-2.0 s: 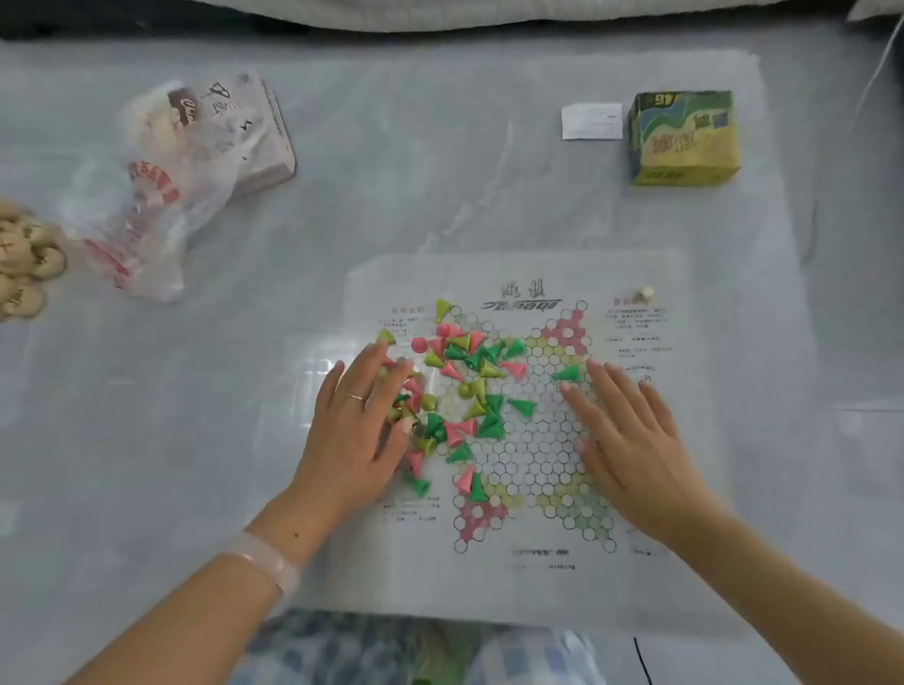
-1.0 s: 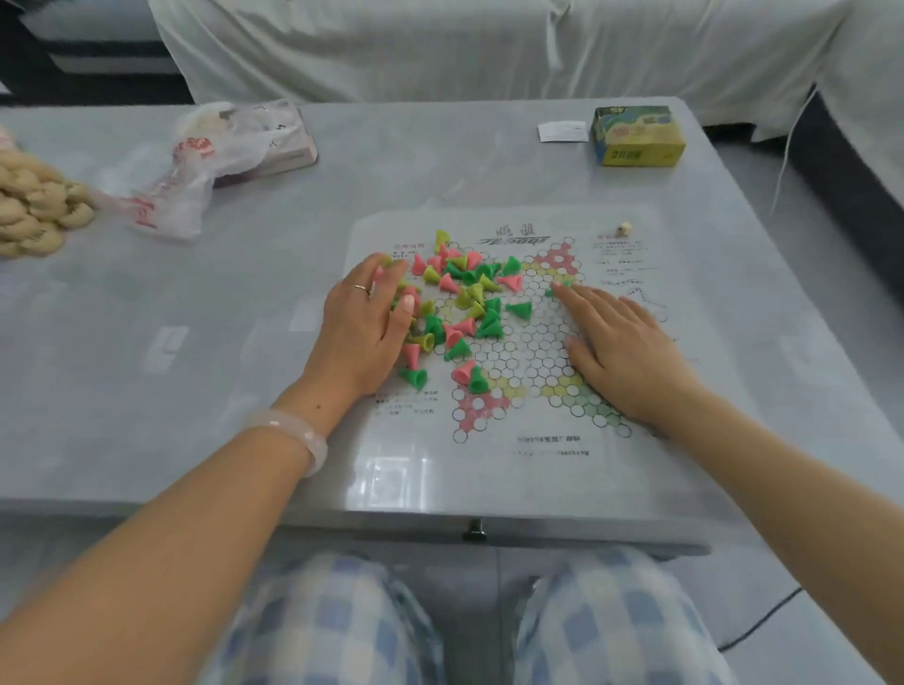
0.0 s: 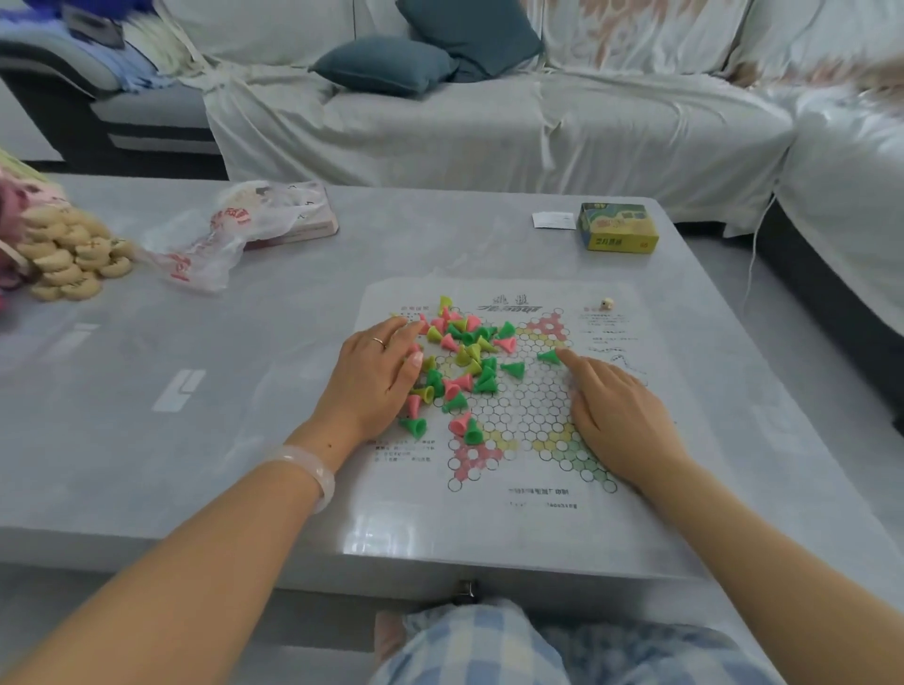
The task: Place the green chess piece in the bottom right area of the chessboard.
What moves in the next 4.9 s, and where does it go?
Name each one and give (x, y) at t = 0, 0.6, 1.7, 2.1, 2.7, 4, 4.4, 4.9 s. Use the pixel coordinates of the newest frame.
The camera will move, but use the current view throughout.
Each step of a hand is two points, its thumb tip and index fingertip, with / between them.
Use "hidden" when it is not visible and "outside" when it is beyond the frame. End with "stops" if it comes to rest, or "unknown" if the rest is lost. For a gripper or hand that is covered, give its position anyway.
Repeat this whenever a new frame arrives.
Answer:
green cone chess piece: (549, 357) hidden (528, 353) (521, 374) (512, 395) (608, 483) stops
green cone chess piece: (514, 370) hidden hidden (497, 372) (502, 383) (502, 364) (518, 384) (562, 408)
green cone chess piece: hidden hidden hidden (483, 377) (485, 393) (487, 386) (498, 400) (535, 424)
left hand: (418, 349)/(421, 320) (404, 342)/(419, 328) (467, 336)/(489, 321) (502, 356)/(529, 351) (497, 370)/(531, 372) (501, 337)/(524, 348) (515, 368)/(542, 373) (560, 407)/(596, 397)
right hand: (575, 387)/(560, 346) (507, 350)/(500, 328) (504, 350)/(499, 345) (495, 373)/(480, 343) (518, 396)/(513, 383) (607, 489)/(601, 477) (627, 426)/(619, 409) (559, 406)/(547, 389)

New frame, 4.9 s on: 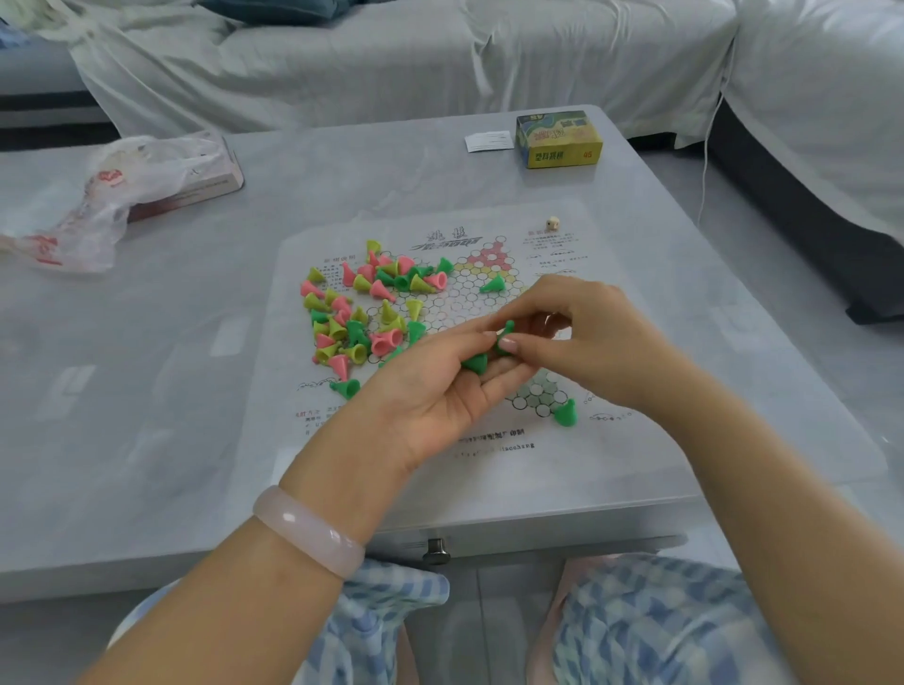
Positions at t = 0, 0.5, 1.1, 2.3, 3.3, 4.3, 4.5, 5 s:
green cone chess piece: (504, 340) (559, 328) (563, 385) (563, 390) stops
green cone chess piece: (476, 363) hidden hidden (440, 316) (531, 334) (542, 408) stops
green cone chess piece: (414, 386) (414, 386) (414, 386) (414, 386) (414, 386) (423, 362) (424, 360) (458, 330)
left hand: (501, 339)/(540, 322) (396, 281)/(408, 282) (413, 309)/(413, 308) (428, 300)/(433, 304) (429, 298)/(429, 302) (433, 353)/(419, 350) (435, 353)/(420, 348) (462, 312)/(464, 334)
right hand: (500, 339)/(486, 322) (558, 319)/(542, 311) (560, 374)/(553, 371) (570, 389)/(549, 381) (534, 326)/(527, 318) (535, 395)/(536, 393) (534, 397)/(536, 393) (527, 352)/(514, 335)

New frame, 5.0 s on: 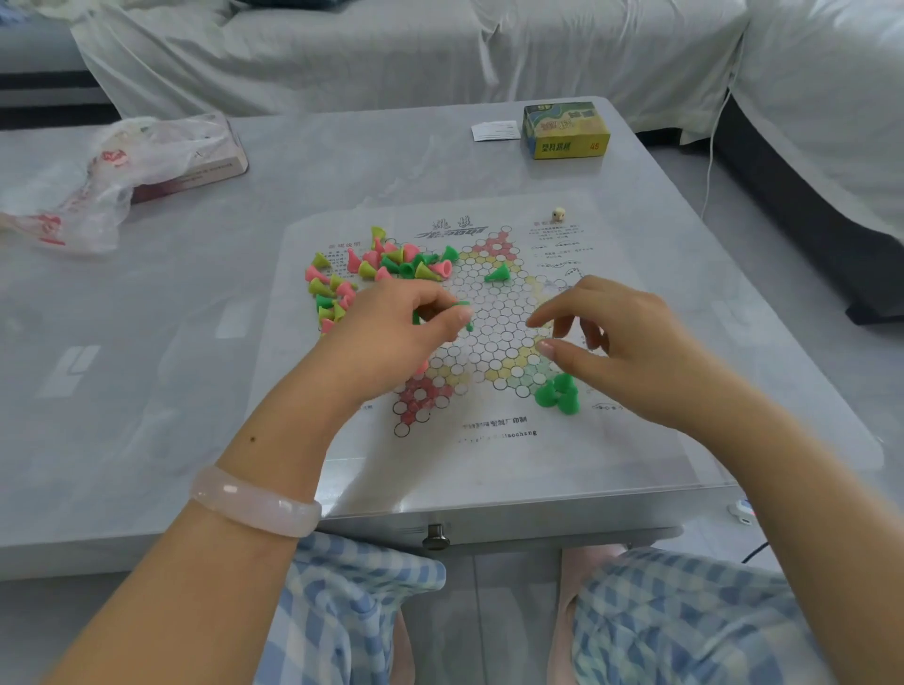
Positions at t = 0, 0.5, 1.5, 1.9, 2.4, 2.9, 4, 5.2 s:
green cone chess piece: (465, 316) (500, 318) (556, 359) stops
green cone chess piece: hidden (363, 320) (363, 320) (363, 320) (363, 320) hidden (489, 317) (541, 350)
left hand: (470, 298)/(470, 321) (497, 287)/(525, 346) (428, 322)/(459, 296) (360, 282)/(387, 261) (342, 286)/(352, 278) (354, 309)/(367, 303) (488, 297)/(492, 318) (390, 303)/(387, 311)
right hand: (533, 339)/(520, 323) (515, 319)/(503, 306) (557, 354)/(548, 351) (558, 358)/(548, 356) (567, 357)/(541, 342) (571, 352)/(548, 335) (508, 317)/(495, 292) (541, 338)/(534, 338)

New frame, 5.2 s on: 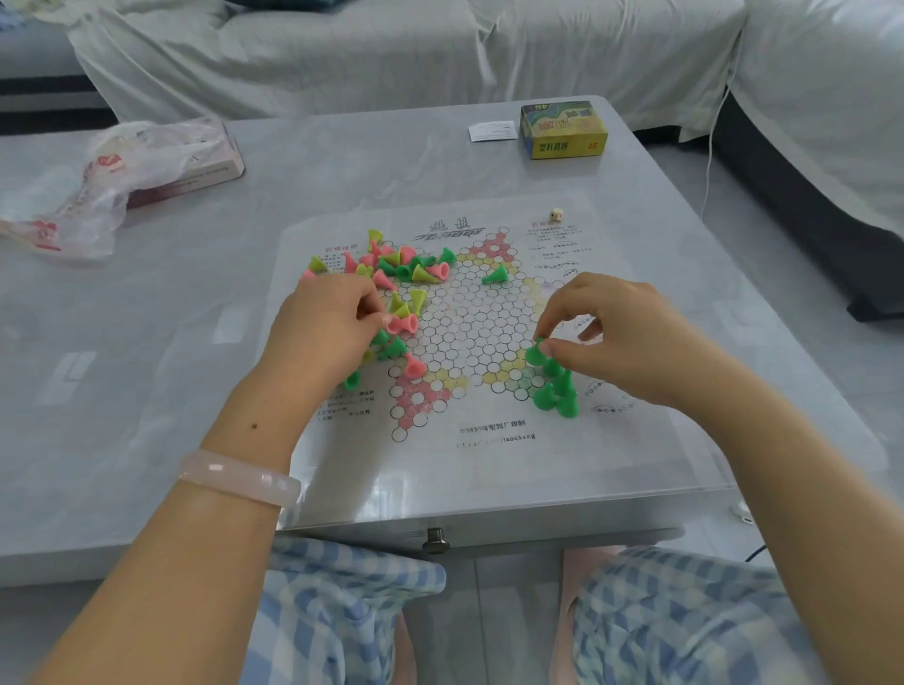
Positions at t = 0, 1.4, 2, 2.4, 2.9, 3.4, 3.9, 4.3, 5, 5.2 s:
green cone chess piece: (538, 353) (537, 379) stops
green cone chess piece: hidden hidden hidden (449, 333) (479, 355) (506, 325) (514, 377) (516, 389) stops
left hand: (386, 306)/(384, 314) (392, 288)/(388, 298) (390, 288)/(388, 297) (448, 310)/(440, 303) (487, 330)/(465, 312) (397, 346)/(411, 335) (399, 317)/(398, 317) stops
right hand: (538, 340)/(531, 341) (527, 359)/(528, 359) (526, 362)/(527, 363) (502, 327)/(485, 311) (472, 349)/(477, 340) (506, 320)/(503, 309) (506, 361)/(502, 357) (506, 373)/(502, 370) (516, 378)/(511, 372) (516, 379)/(507, 373)

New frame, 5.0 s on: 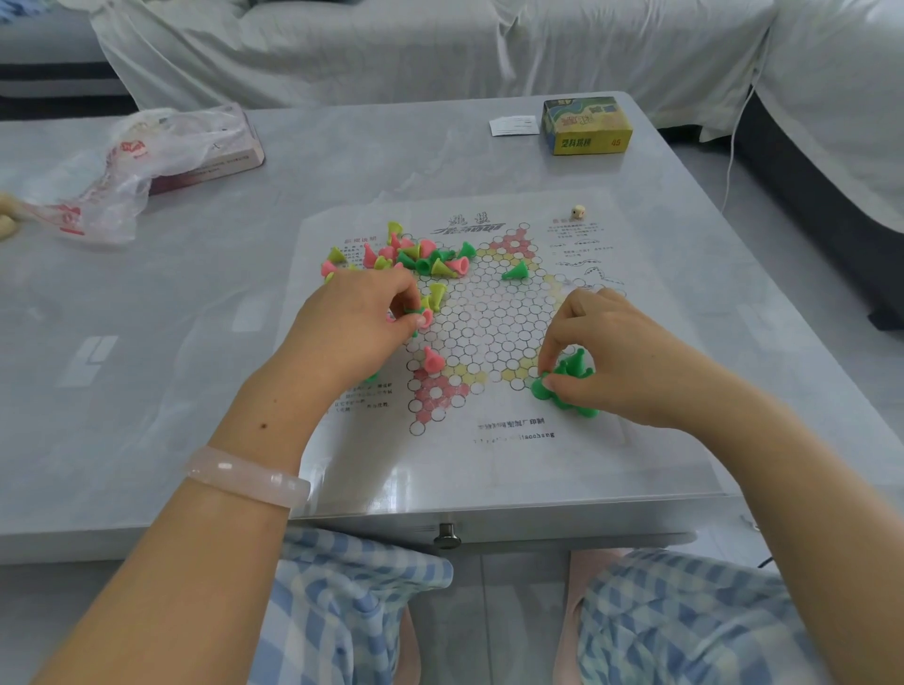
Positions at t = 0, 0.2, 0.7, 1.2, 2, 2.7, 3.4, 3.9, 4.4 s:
green cone chess piece: hidden hidden (471, 309) (472, 332) (585, 316) (569, 341) stops
green cone chess piece: (371, 380) (371, 380) hidden hidden (370, 358) (384, 336) (415, 320) (484, 329) (523, 304)
left hand: (426, 310)/(421, 308) (426, 309)/(422, 307) (467, 288)/(472, 311) (473, 304)/(473, 336) (386, 366)/(385, 355) (392, 304)/(387, 326) (418, 289)/(416, 318) (483, 300)/(491, 332) (440, 260)/(442, 277)
right hand: (537, 375)/(531, 370) (536, 377)/(527, 371) (504, 325)/(486, 299) (482, 325)/(467, 317) (593, 312)/(586, 310) (574, 333)/(567, 333) (589, 331)/(571, 323) (496, 324)/(484, 313) (530, 297)/(522, 296)

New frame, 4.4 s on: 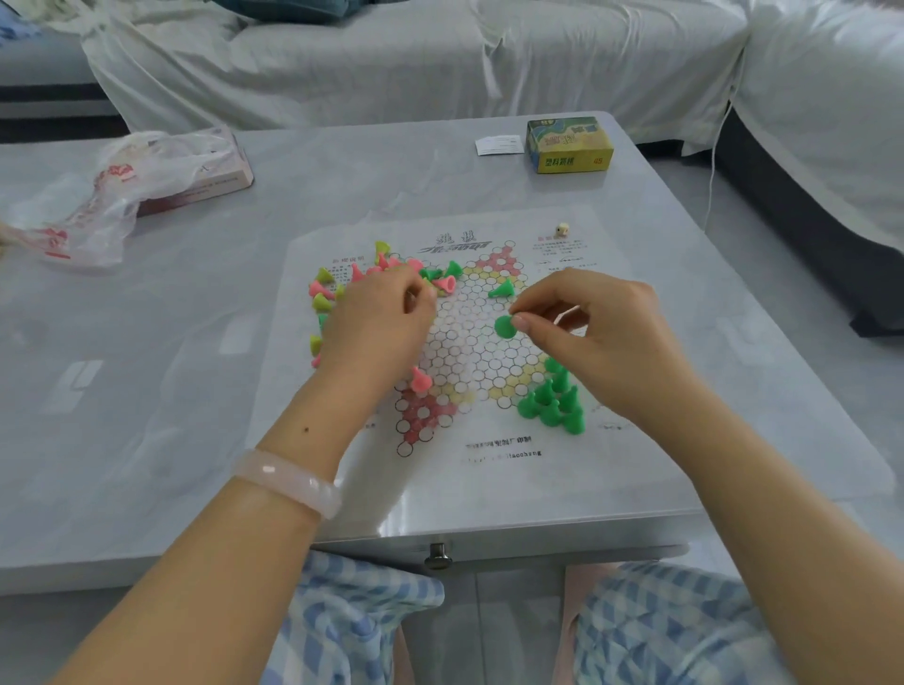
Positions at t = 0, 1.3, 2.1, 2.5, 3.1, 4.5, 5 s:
green cone chess piece: (506, 326) (538, 372) (537, 371) (537, 371) (537, 371) hidden hidden
green cone chess piece: hidden hidden (412, 303) (409, 286) (497, 297) (516, 382) (518, 384)
green cone chess piece: hidden (427, 274) (427, 274) (427, 274) hidden (463, 294) (462, 294)
left hand: (426, 281)/(428, 298) (410, 285)/(408, 271) (392, 291)/(406, 286) (389, 272)/(406, 268) (504, 312)/(508, 308) (442, 293)/(468, 292) (441, 296)/(467, 292)
right hand: (514, 318)/(505, 317) (532, 350)/(526, 351) (533, 322)/(524, 318) (537, 310)/(524, 307) (512, 286)/(505, 281) (515, 360)/(502, 361) (512, 359)/(507, 360)

